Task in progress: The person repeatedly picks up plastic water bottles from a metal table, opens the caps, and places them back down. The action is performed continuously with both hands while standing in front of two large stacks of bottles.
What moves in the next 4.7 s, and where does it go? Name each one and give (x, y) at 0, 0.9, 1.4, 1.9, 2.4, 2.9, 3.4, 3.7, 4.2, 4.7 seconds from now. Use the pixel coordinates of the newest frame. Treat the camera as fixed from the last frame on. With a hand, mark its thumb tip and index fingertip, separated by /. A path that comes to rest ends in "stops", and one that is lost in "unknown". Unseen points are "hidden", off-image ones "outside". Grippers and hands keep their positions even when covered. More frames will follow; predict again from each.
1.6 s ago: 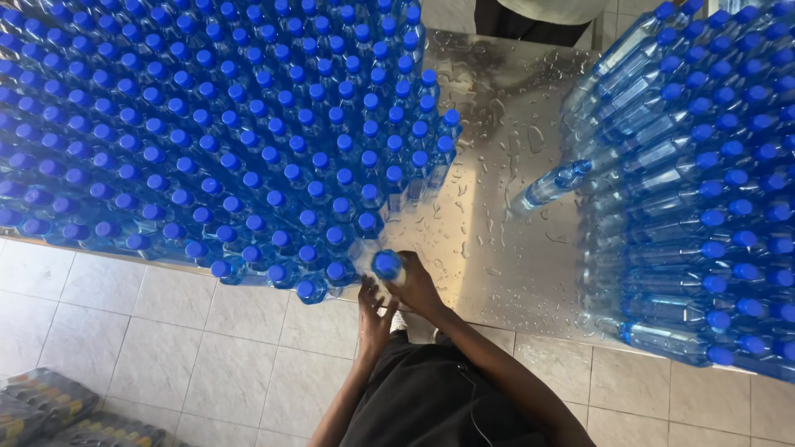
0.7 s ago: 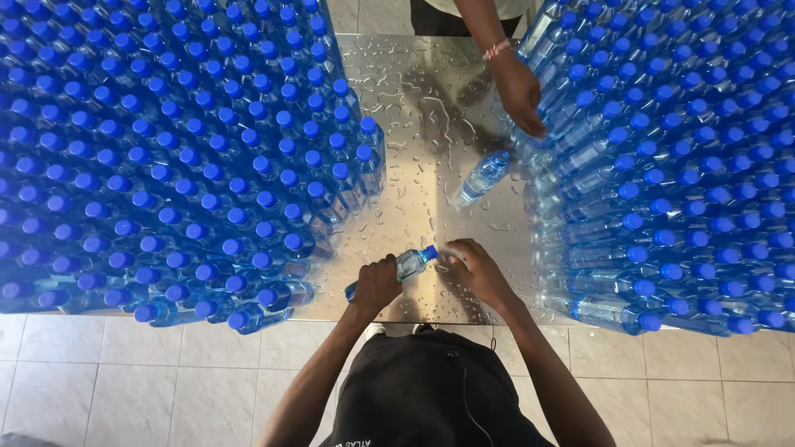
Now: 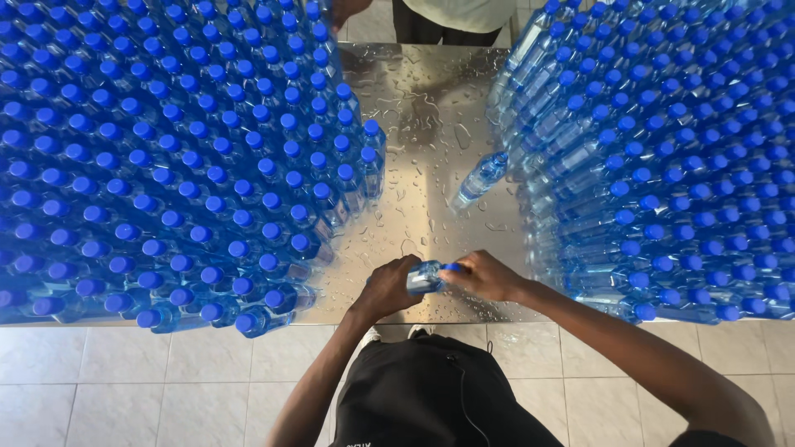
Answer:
blue-capped plastic water bottle: (420, 278) (440, 307) (462, 285) (517, 215) (527, 190) hidden hidden hidden hidden hidden
blue-capped plastic water bottle: (371, 174) (371, 174) (371, 174) (371, 174) (371, 174) (367, 180) (393, 262) (424, 259) (408, 268) (422, 281)
left hand: (421, 297)/(422, 267) (462, 337)/(467, 285) (464, 303)/(471, 274) (523, 245)/(501, 200) (396, 313)/(394, 291) (363, 297)/(355, 276) (411, 279)/(375, 223) (430, 277)/(417, 258) (419, 280)/(403, 263) (427, 301)/(422, 268)
right hand: (444, 275)/(466, 291) (476, 293)/(489, 295) (498, 261)/(506, 280) (527, 199)/(533, 188) (517, 180)/(519, 177) (361, 196)/(376, 163) (413, 275)/(419, 243) (454, 251)/(452, 234) (454, 259)/(446, 240) (448, 262)/(463, 286)

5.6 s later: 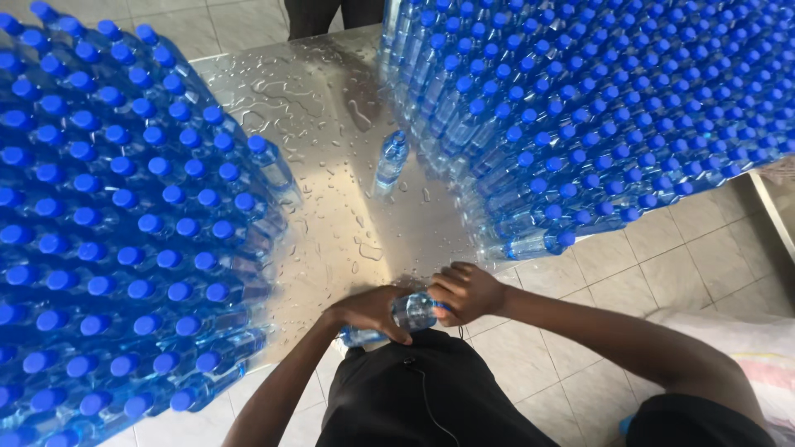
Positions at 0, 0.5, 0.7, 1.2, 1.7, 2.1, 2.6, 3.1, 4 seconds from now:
blue-capped plastic water bottle: (395, 319) (426, 249) (452, 201) hidden hidden hidden hidden hidden hidden
blue-capped plastic water bottle: (262, 216) (262, 216) (262, 216) (262, 216) (264, 212) (317, 280) (345, 281) (355, 277) (376, 330)
left hand: (432, 347)/(424, 293) (442, 259)/(441, 229) (472, 223)/(443, 177) (355, 324)/(334, 300) (319, 340)/(297, 319) (343, 295)/(285, 256) (358, 291)/(345, 276) (363, 298)/(346, 277) (392, 349)/(388, 317)
right hand: (434, 312)/(433, 296) (465, 229)/(466, 228) (464, 189)/(466, 179) (417, 204)/(413, 195) (258, 234)/(264, 194) (348, 285)/(344, 251) (376, 255)/(360, 245) (379, 259)/(365, 248) (414, 309)/(413, 290)

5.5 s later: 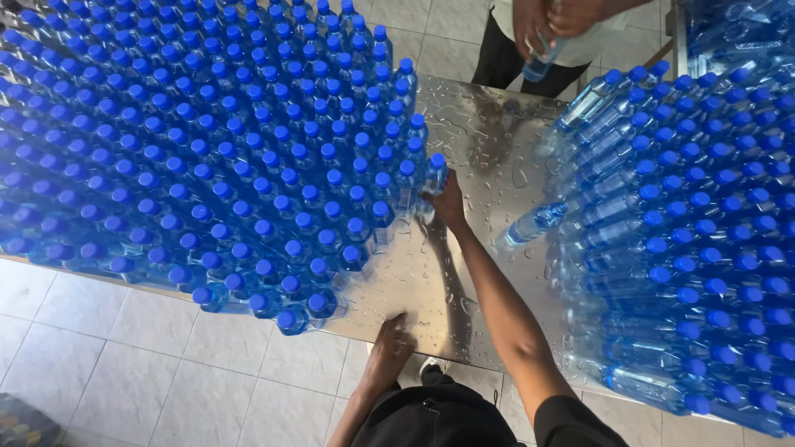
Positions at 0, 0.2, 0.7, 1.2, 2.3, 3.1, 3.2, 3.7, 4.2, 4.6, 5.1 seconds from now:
blue-capped plastic water bottle: (434, 180) (433, 238) (453, 290) (463, 306) (463, 326) (445, 351) (455, 363) (528, 328) (615, 319) hidden hidden
blue-capped plastic water bottle: hidden hidden hidden hidden hidden hidden hidden hidden hidden (386, 224) (415, 291)
left hand: (413, 343)/(404, 313) (416, 326)/(402, 296) (466, 316)/(452, 288) (458, 324)/(444, 307) (462, 351)/(463, 318) (445, 373)/(452, 356) (449, 390)/(465, 379) (520, 342)/(536, 315) (517, 343)/(517, 304) (417, 362)/(412, 333) (413, 336)/(388, 283)
right hand: (417, 193)/(438, 170) (426, 245)/(439, 220) (466, 292)/(465, 270) (492, 294)/(489, 285) (505, 321)/(510, 314) (488, 344)/(496, 353) (497, 358)/(503, 354) (576, 321)/(576, 332) (606, 309)/(622, 299) (394, 246)/(407, 214) (433, 273)/(426, 282)

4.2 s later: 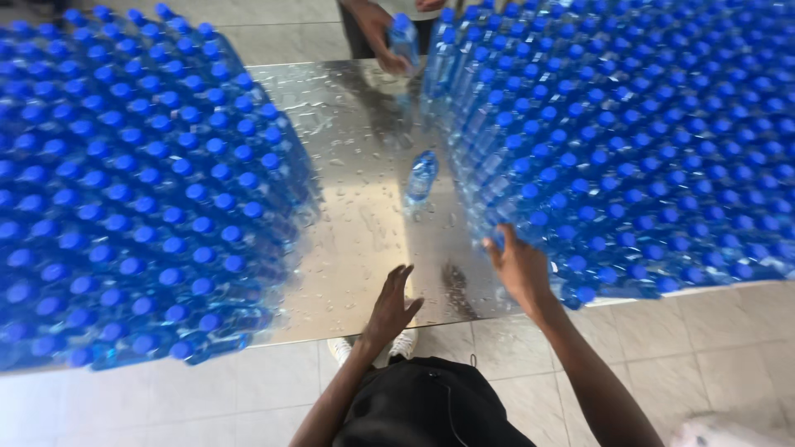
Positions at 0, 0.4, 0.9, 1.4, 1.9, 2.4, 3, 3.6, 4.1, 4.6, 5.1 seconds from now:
blue-capped plastic water bottle: hidden (270, 227) (312, 284) (355, 300) (351, 297) (361, 313) (353, 328) (382, 299) (388, 304) (412, 300) (441, 307)
left hand: (423, 301)/(414, 264) (339, 350)/(328, 324) (325, 327)/(288, 284) (368, 314)/(357, 296) (364, 307)/(350, 295) (381, 328)/(382, 292) (371, 342)/(381, 299) (384, 320)/(396, 285) (399, 330)/(406, 288) (420, 303)/(432, 295) (448, 317)/(459, 289)
right hand: (485, 243)/(498, 230) (284, 247)/(288, 211) (317, 261)/(323, 271) (381, 283)/(389, 262) (384, 273)/(377, 260) (388, 288)/(396, 280) (391, 288)/(403, 296) (429, 293)/(427, 284) (416, 282)/(426, 285) (445, 320)/(459, 329) (489, 300)/(486, 294)

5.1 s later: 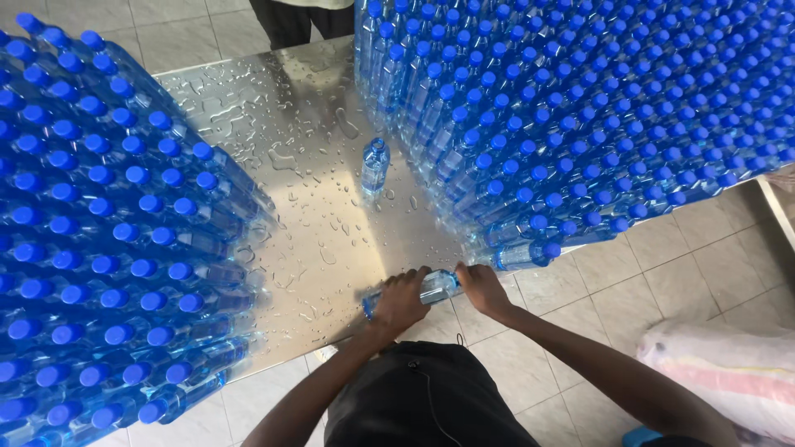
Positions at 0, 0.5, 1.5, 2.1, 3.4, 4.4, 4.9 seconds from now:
blue-capped plastic water bottle: (416, 293) (473, 239) hidden hidden hidden hidden hidden
blue-capped plastic water bottle: hidden hidden (278, 328) (327, 290) (299, 300) (323, 311) (357, 308)
left hand: (425, 301)/(431, 272) (455, 270)/(440, 222) (309, 345)/(247, 314) (335, 304)/(323, 293) (314, 312)/(292, 299) (332, 336)/(328, 299) (374, 331)/(364, 295)
right hand: (461, 275)/(456, 270) (481, 232)/(493, 215) (304, 345)/(304, 297) (377, 270)/(374, 258) (335, 283)/(331, 270) (345, 285)/(368, 292) (381, 274)/(396, 289)

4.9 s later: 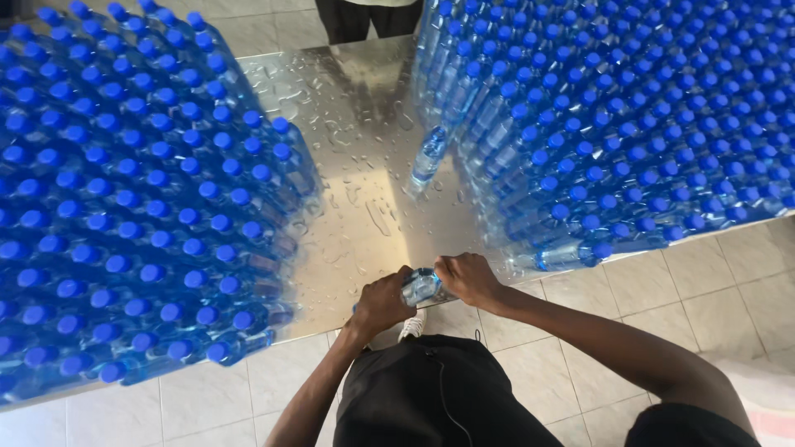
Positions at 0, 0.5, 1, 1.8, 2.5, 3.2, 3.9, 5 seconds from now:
blue-capped plastic water bottle: (407, 291) (444, 296) (531, 253) hidden hidden hidden hidden hidden
blue-capped plastic water bottle: (262, 318) (262, 318) (262, 318) (260, 322) (372, 274) (370, 271) (380, 290) (433, 299)
left hand: (422, 314)/(413, 281) (449, 304)/(464, 285) (520, 279)/(511, 229) (325, 363)/(306, 352) (391, 287)/(366, 276) (386, 291)/(363, 273) (389, 311)/(379, 281) (434, 319)/(427, 292)
right hand: (435, 260)/(447, 277) (482, 297)/(498, 314) (545, 254)/(555, 241) (265, 347)/(258, 303) (434, 274)/(436, 255) (413, 263)/(411, 242) (402, 292)/(398, 260) (457, 287)/(466, 280)

